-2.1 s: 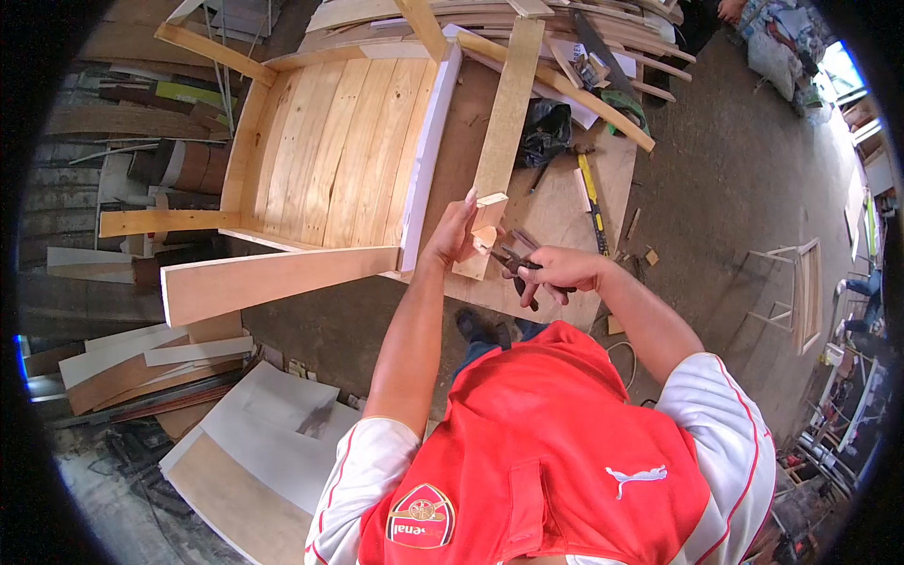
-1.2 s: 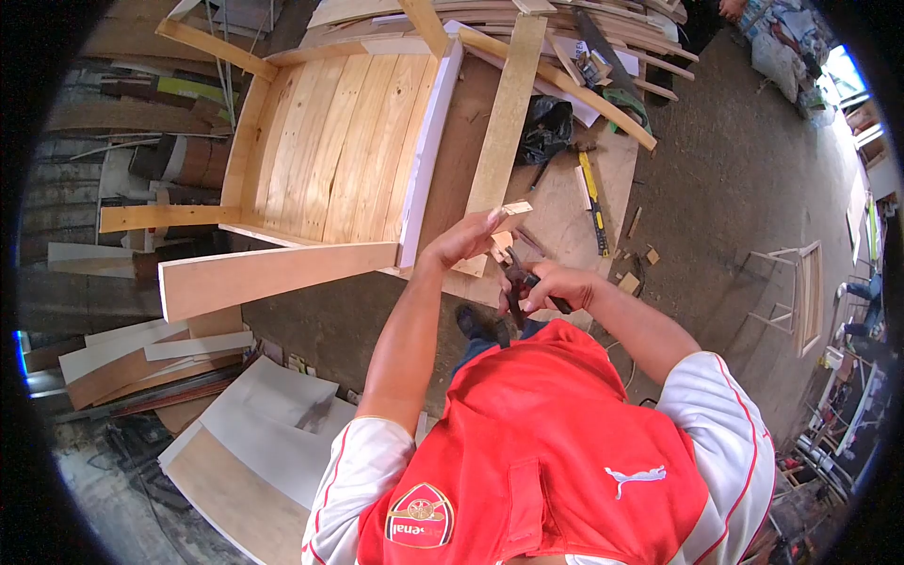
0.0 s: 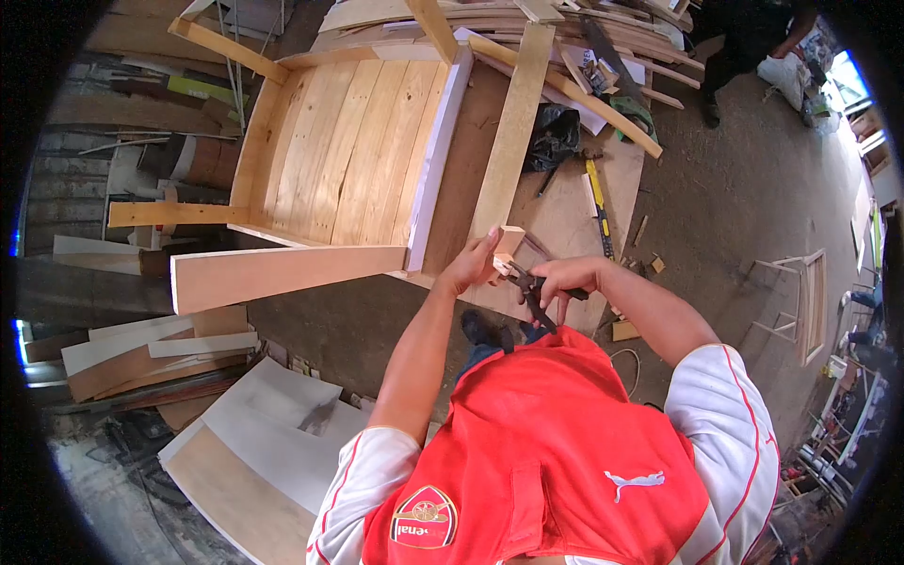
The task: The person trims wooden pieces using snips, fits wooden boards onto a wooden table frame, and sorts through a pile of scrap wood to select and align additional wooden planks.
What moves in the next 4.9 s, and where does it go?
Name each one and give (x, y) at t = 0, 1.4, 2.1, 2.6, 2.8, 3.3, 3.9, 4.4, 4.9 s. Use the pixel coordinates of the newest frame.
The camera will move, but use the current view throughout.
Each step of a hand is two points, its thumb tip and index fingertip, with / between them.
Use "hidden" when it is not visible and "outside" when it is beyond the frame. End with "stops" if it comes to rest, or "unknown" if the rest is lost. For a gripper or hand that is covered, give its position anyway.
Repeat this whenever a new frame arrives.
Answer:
black-handled pliers: (530, 287) (552, 234) stops
small wooden block: (507, 246) (464, 233) (426, 297) (410, 328) (429, 319) (508, 263) (574, 156) (578, 68) (545, 75)
left hand: (494, 229)/(512, 244) (442, 212)/(482, 212) (407, 287)/(394, 253) (389, 305)/(401, 275) (411, 293)/(423, 273) (471, 264)/(464, 243) (485, 204)/(471, 212) (469, 218)/(466, 241) (443, 270)/(449, 282)
right hand: (544, 307)/(523, 301) (464, 227)/(473, 224) (429, 280)/(453, 289) (419, 326)/(437, 322) (439, 317)/(455, 316) (521, 267)/(520, 274) (578, 170)/(585, 177) (560, 88)/(573, 89) (494, 163)/(484, 173)

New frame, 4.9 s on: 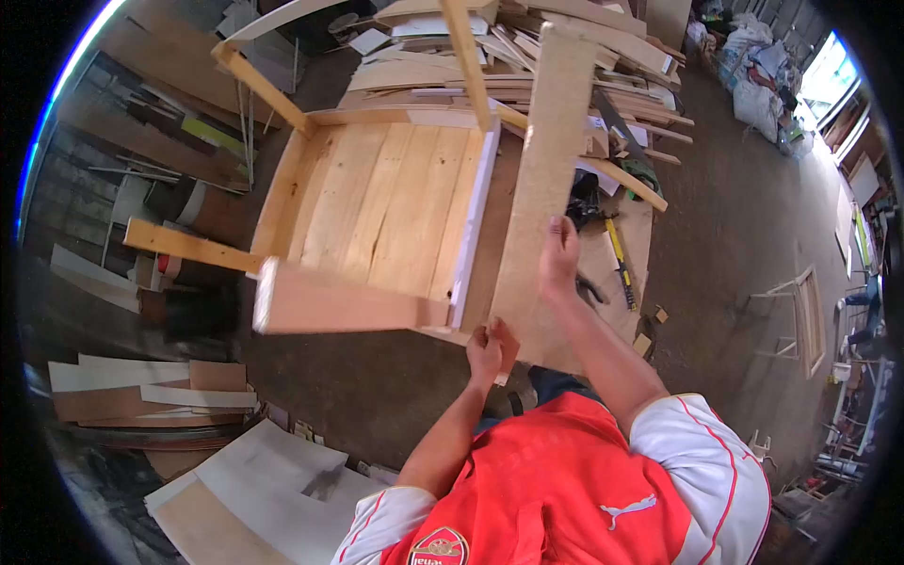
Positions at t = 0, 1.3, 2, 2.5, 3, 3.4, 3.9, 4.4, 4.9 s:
long wooden plank with nails at one end: (542, 191) (221, 304) (182, 284) (176, 262) (171, 260) (188, 258) (202, 255) (158, 263) (156, 265)
left hand: (494, 322)/(497, 335) (142, 325)/(149, 310) (119, 251)/(124, 242) (127, 247)/(131, 236) (132, 251)/(132, 241) (136, 248)/(137, 236) (135, 247)/(138, 232) (130, 250)/(131, 240) (129, 251)/(132, 239)
right hand: (554, 218)/(544, 227) (203, 342)/(200, 318) (165, 307)/(154, 290) (161, 282)/(150, 264) (154, 277)/(146, 259) stops

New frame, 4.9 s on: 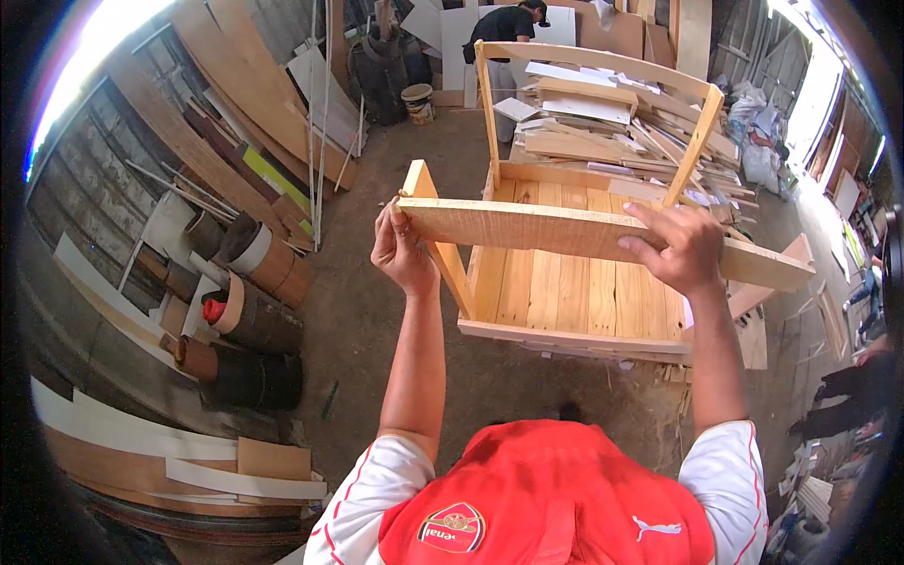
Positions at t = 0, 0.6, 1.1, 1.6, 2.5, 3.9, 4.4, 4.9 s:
long wooden plank with nails at one end: (603, 236) (604, 236) (615, 272) (622, 289) (613, 313) (601, 307) stops
left hand: (398, 215)/(399, 199) (401, 215)/(403, 201) (423, 263)/(429, 233) (618, 321)/(607, 316) (625, 343)/(608, 332) (734, 306)/(723, 311) (729, 294)/(724, 300) (731, 297)/(733, 301)
right hand: (625, 244)/(633, 210) (624, 244)/(633, 213) (652, 282)/(662, 257) (635, 269)/(633, 275) (637, 294)/(639, 287) (737, 314)/(742, 303) (727, 304)/(732, 301) (735, 300)/(735, 294)

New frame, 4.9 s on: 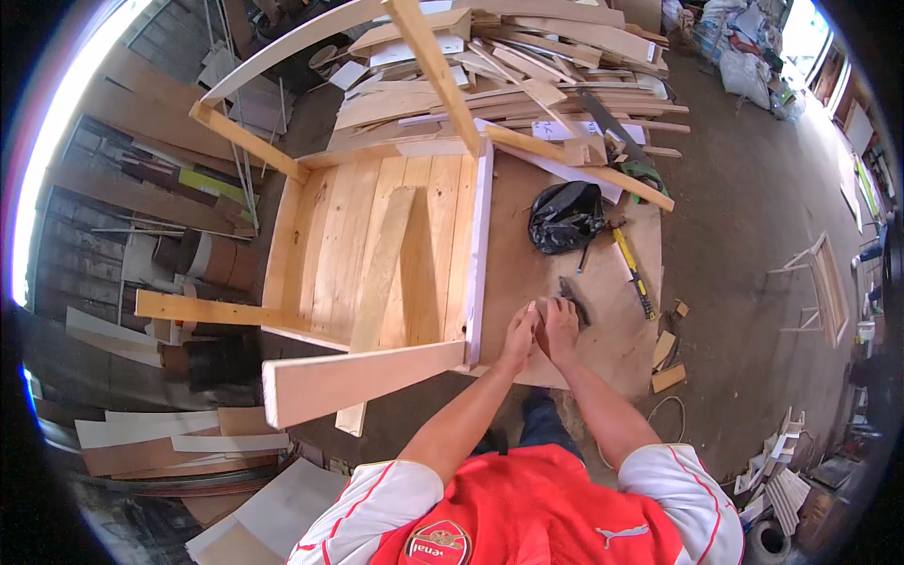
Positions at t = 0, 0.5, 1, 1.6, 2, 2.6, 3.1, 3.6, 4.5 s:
long wooden plank with nails at one end: (373, 301) (373, 301) (395, 314) (273, 235) (168, 299) (184, 160) (210, 127) (251, 68) (377, 13)
left hand: (531, 307)/(539, 313) (422, 399)/(432, 385) (267, 393)/(278, 387) (198, 346)/(203, 339) (130, 339)/(126, 323) (143, 220)/(161, 205) (185, 143)/(194, 141) (223, 80)/(232, 79) (355, 1)/(358, 6)
right hand: (542, 312)/(547, 301) (418, 401)/(421, 393) (340, 381)/(364, 357) (226, 347)/(232, 330) (159, 348)/(159, 340) (167, 233)/(173, 220) (196, 155)/(202, 153) (235, 94)/(240, 93) outside

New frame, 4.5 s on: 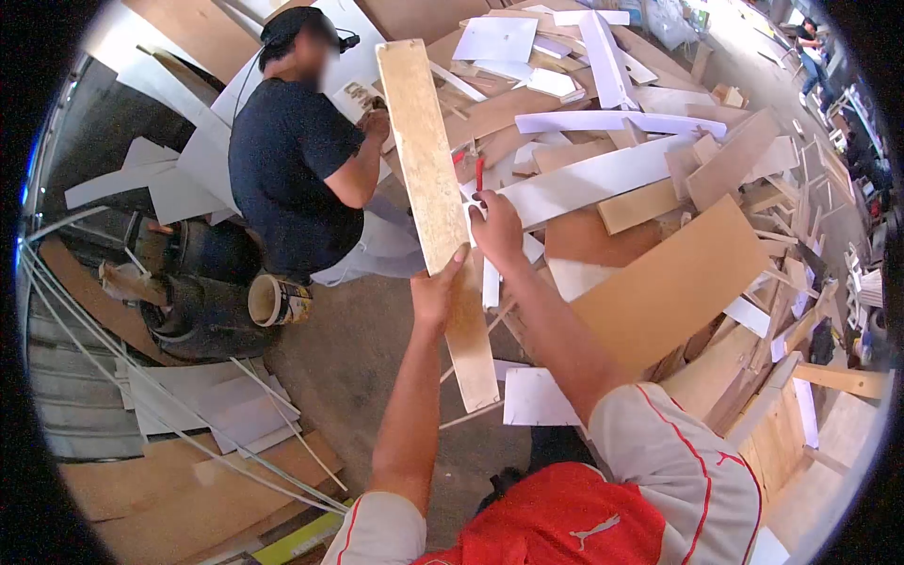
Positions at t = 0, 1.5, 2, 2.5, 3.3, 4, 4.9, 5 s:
long wooden plank with nails at one end: (441, 226) (538, 488) outside outside outside outside outside outside
red-handled snips: (475, 186) (630, 474) outside hidden outside hidden hidden hidden
left hand: (461, 250)/(457, 252) (503, 536)/(502, 516) outside outside outside outside unknown
right hand: (473, 207)/(480, 198) (622, 479)/(623, 469) outside unknown

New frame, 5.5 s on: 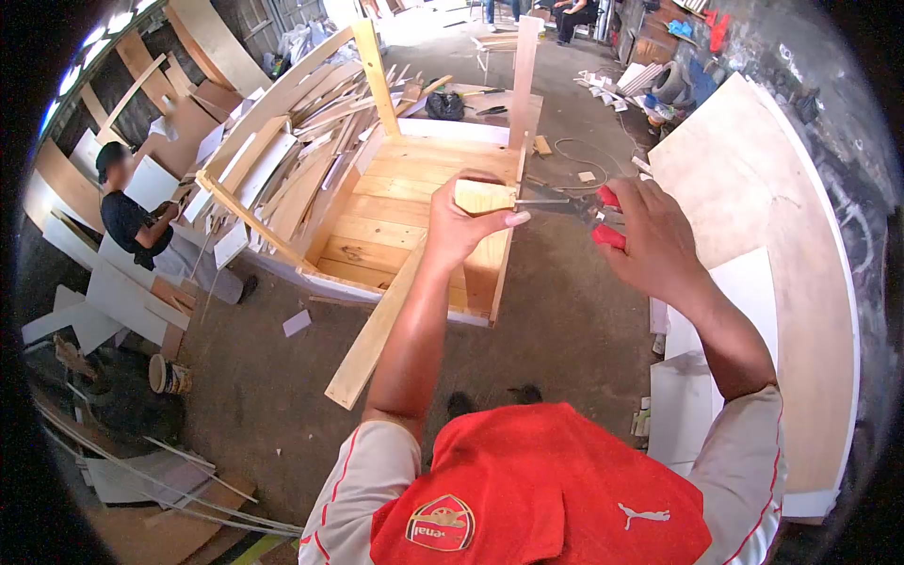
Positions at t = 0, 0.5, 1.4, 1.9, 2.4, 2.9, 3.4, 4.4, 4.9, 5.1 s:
red-handled snips: (586, 209) (572, 210) (567, 210) (572, 206) (571, 202) (590, 173) (533, 151) (512, 155) stops
left hand: (518, 212)/(499, 188) (514, 215)/(499, 202) (512, 222)/(495, 209) (512, 216)/(496, 201) (511, 212)/(498, 199) (520, 214)/(462, 173) (512, 207)/(505, 197) (474, 207)/(437, 211) (481, 205)/(440, 206) (483, 201)/(439, 204)
right hand: (604, 235)/(613, 197) (595, 232)/(602, 198) (598, 226)/(595, 197) (599, 227)/(597, 190) (604, 207)/(603, 187) (613, 177)/(597, 142) (549, 146)/(532, 118) (519, 128)/(508, 119) (523, 128)/(517, 121) (525, 128)/(520, 120)

